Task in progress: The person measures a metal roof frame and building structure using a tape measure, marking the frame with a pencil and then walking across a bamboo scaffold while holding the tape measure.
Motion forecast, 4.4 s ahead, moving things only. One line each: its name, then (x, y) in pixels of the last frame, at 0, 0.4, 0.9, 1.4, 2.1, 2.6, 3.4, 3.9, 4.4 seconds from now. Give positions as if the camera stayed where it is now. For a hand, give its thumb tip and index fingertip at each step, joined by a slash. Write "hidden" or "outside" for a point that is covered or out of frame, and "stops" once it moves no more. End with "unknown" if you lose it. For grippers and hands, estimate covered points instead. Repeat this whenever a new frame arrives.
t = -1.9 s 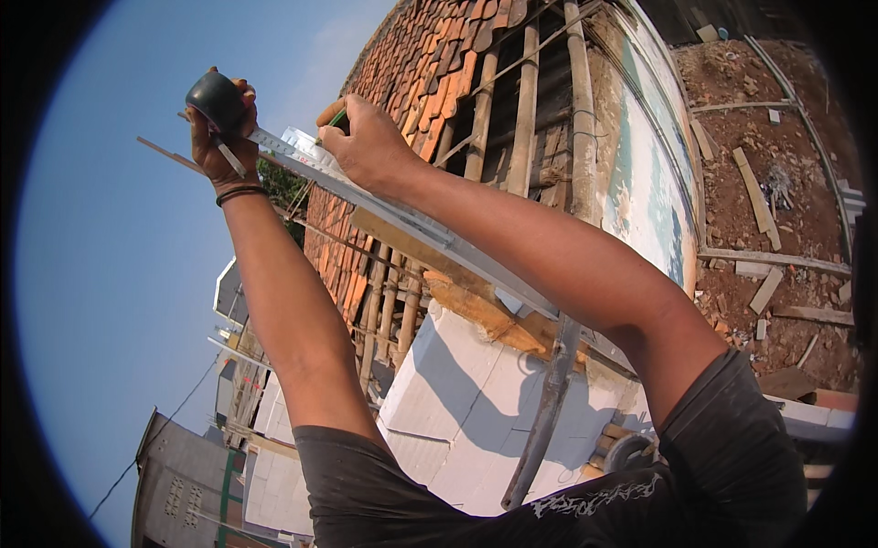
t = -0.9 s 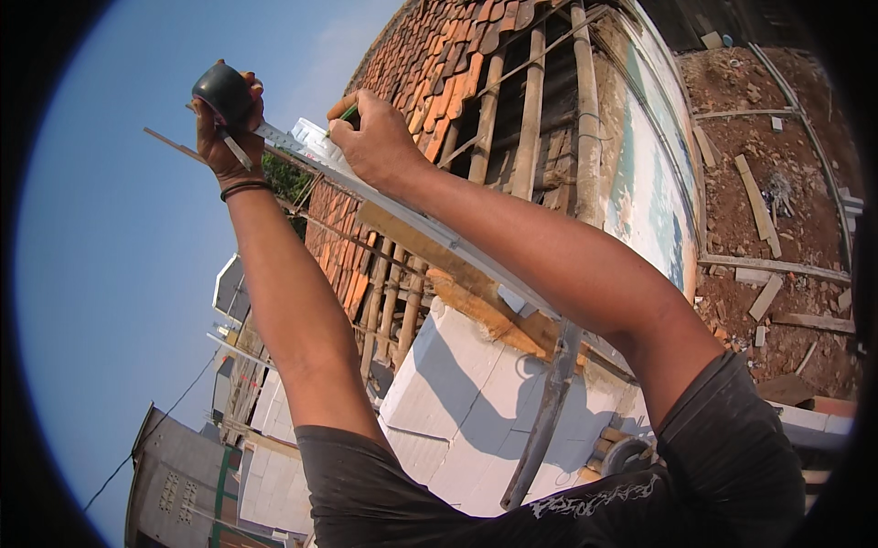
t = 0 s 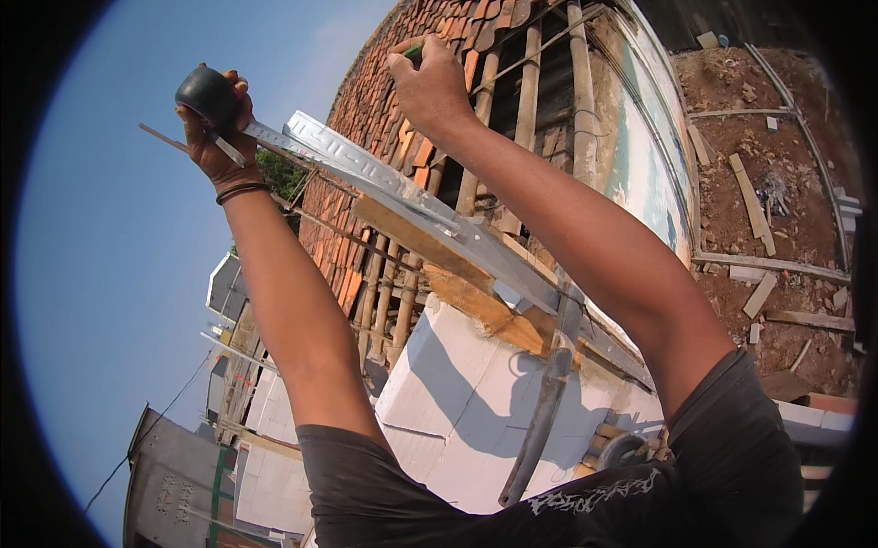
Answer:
black and pink tape measure: (209, 97) (169, 311) (703, 372) (746, 451) (773, 488) outside outside outside outside
green pencil: (410, 52) (676, 209) hidden hidden hidden hidden hidden hidden hidden
left hand: (170, 121)/(204, 69) (175, 353)/(146, 266) (709, 393)/(705, 356) (733, 470)/(755, 449) (616, 256)/(595, 236) (590, 225)/(551, 206) (614, 237)/(590, 215) (647, 245)/(628, 226) (770, 419)/(782, 398)
right hand: (399, 63)/(403, 62) (671, 210)/(662, 211) (756, 397)/(748, 406) (763, 426)/(741, 439) (784, 470)/(777, 473) outside outside unknown

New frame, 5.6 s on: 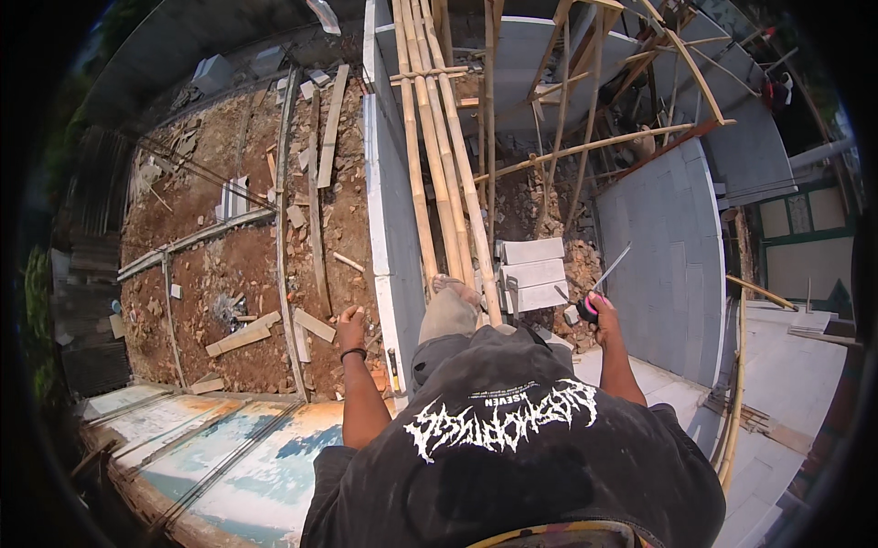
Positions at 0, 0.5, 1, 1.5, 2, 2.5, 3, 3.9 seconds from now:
black and pink tape measure: (589, 307) (579, 318) (572, 250) (558, 291) (544, 174) (535, 162) (530, 130) (524, 88)
left hand: (358, 311)/(355, 309) (382, 370)/(382, 370) (363, 300)/(363, 300) (346, 268)/(346, 269) (363, 247)/(365, 249) (339, 207)/(338, 212) (333, 93)/(335, 99) (328, 26)/(326, 32)
right hand: (591, 294)/(588, 297) (580, 305)/(577, 307) (570, 238)/(571, 242) (554, 286)/(552, 291) (539, 163)/(540, 170) (531, 149)/(532, 158) (529, 120)/(532, 128) (521, 79)/(525, 88)

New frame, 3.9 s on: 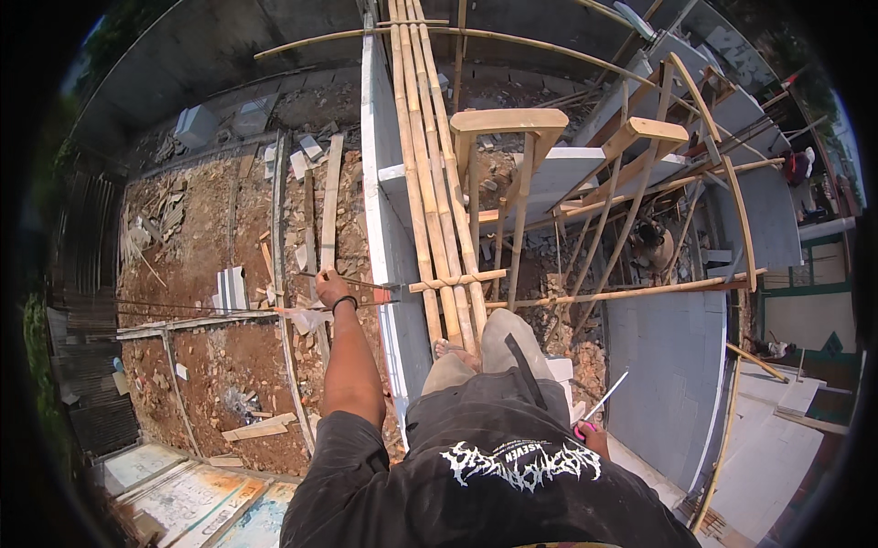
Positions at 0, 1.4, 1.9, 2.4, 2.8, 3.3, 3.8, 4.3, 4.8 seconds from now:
black and pink tape measure: (580, 430) (523, 170) (521, 120) (518, 142) (495, 106) (493, 82) (493, 69) (458, 52) outside
left hand: (324, 270)/(322, 275) (355, 192)/(357, 198) (337, 212)/(340, 218) (335, 237)/(338, 243) (314, 163)/(313, 170) (317, 113)/(318, 120) (329, 78)/(329, 84) (383, 14)/(382, 21) outside/(425, 10)
right hand: (581, 419)/(581, 419) (515, 162)/(526, 168) (513, 114)/(519, 120) (509, 133)/(514, 140) (488, 99)/(493, 109) (488, 74)/(492, 84) (490, 61)/(493, 71) (455, 46)/(464, 56) outside/(424, 3)

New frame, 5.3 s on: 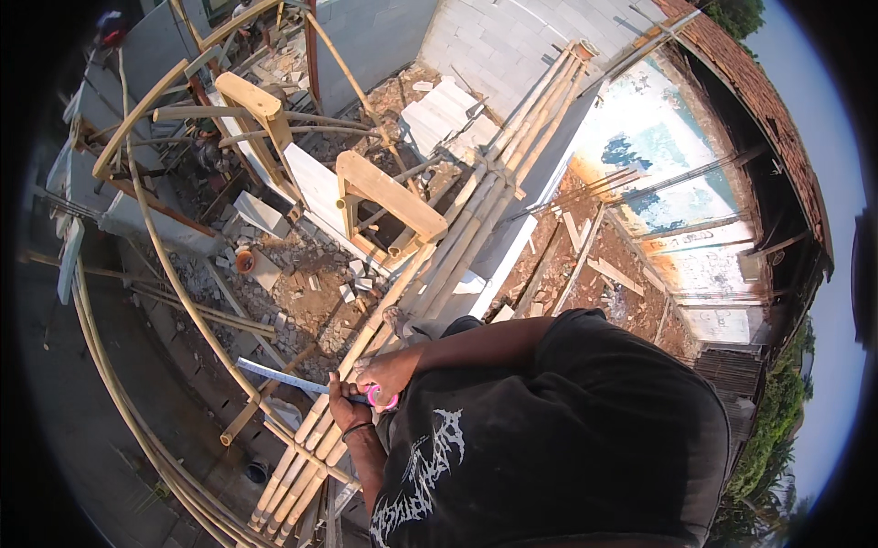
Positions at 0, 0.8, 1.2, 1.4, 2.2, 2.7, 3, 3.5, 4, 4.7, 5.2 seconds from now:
black and pink tape measure: (380, 397) (372, 407) (397, 404) (412, 414) (343, 387) (346, 390) (347, 389) (351, 382) (376, 398) (369, 423) (292, 398)
left hand: (328, 377)/(337, 379) (343, 391)/(351, 376) (375, 385)/(383, 375) (398, 391)/(405, 388) (328, 383)/(333, 380) (332, 386)/(335, 384) (333, 386)/(338, 384) (335, 378)/(337, 372) (354, 386)/(359, 379) (353, 394)/(364, 395) (274, 365)/(286, 371)
right hand: (383, 409)/(365, 391) (349, 364)/(340, 362) (363, 363)/(351, 358) (390, 378)/(387, 378) (398, 332)/(402, 340) (388, 347)/(392, 348) (391, 344)/(394, 346) (396, 340)/(395, 337) (421, 290)/(425, 295) (343, 388)/(348, 385) (476, 359)/(473, 360)

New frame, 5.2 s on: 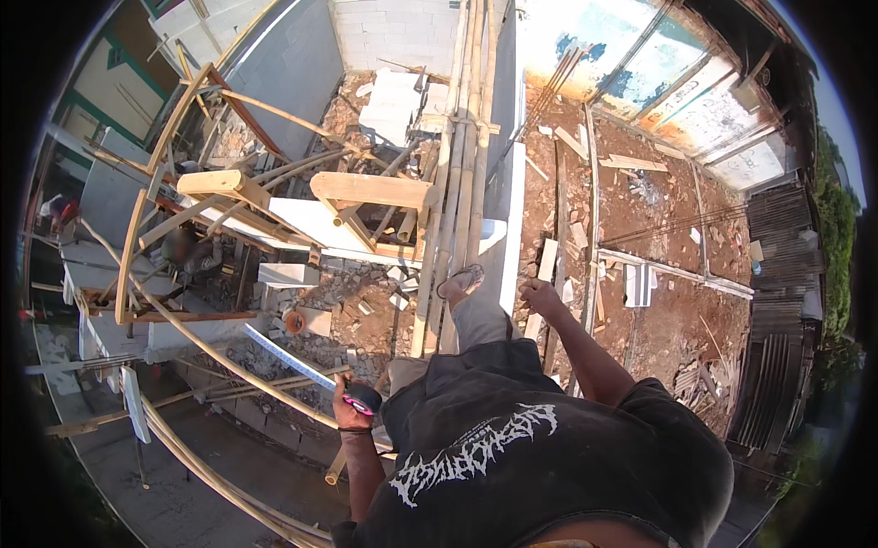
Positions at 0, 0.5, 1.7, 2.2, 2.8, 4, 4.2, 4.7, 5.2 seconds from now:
black and pink tape measure: (362, 400) (351, 324) (375, 221) (385, 184) (391, 103) (412, 66) (420, 48) (423, 19) (430, 9)
left hand: (333, 377)/(346, 377) (326, 299)/(338, 301) (363, 199)/(370, 206) (371, 165)/(379, 171) (376, 88)/(384, 92) (404, 54)/(406, 60) (414, 40)/(417, 43) (418, 10)/(421, 15) (428, 3)/(429, 7)
right hand: (522, 288)/(521, 290) (544, 272)/(541, 277) (589, 245)/(585, 249) (589, 141)/(587, 147) (562, 106)/(567, 112) (568, 110)/(577, 126) (568, 107)/(574, 122) (553, 90)/(553, 100) (540, 54)/(538, 60)

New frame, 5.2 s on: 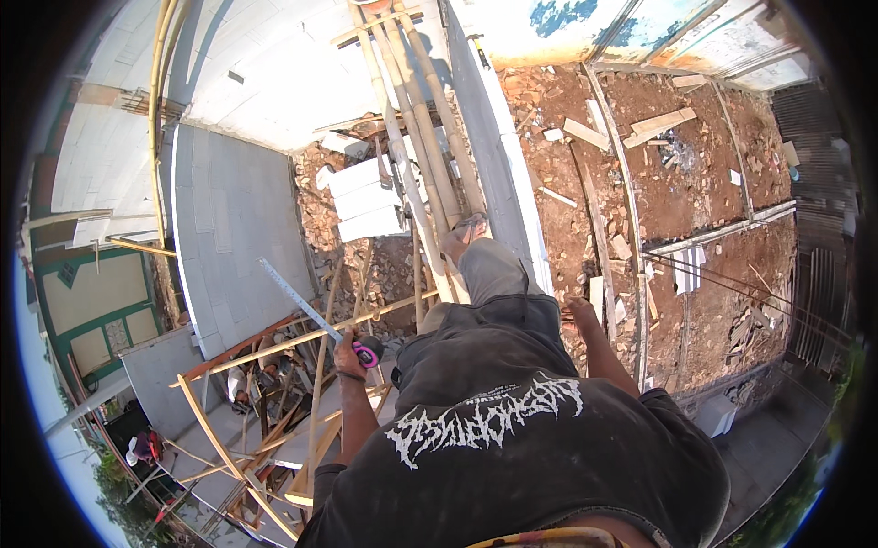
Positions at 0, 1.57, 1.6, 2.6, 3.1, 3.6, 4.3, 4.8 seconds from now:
black and pink tape measure: (366, 351) (395, 96) (396, 94) (411, 69) (414, 79) (410, 95) (382, 22) (419, 23)
hammer with yellow and black handle: (481, 56) (481, 56) (481, 56) (481, 56) (467, 49) (473, 69) (430, 239) (391, 231)
left hand: (349, 329)/(357, 333) (400, 80)/(402, 88) (404, 78)/(405, 87) (407, 69)/(414, 71) (415, 72)/(418, 79) (417, 83)/(421, 91) (398, 8)/(398, 15) (441, 11)/(435, 20)
right hand: (568, 301)/(566, 302) (511, 110)/(511, 117) (510, 109)/(511, 117) (482, 73)/(490, 71) (473, 63)/(479, 65) (464, 77)/(467, 87) (408, 248)/(401, 255) (370, 231)/(363, 237)

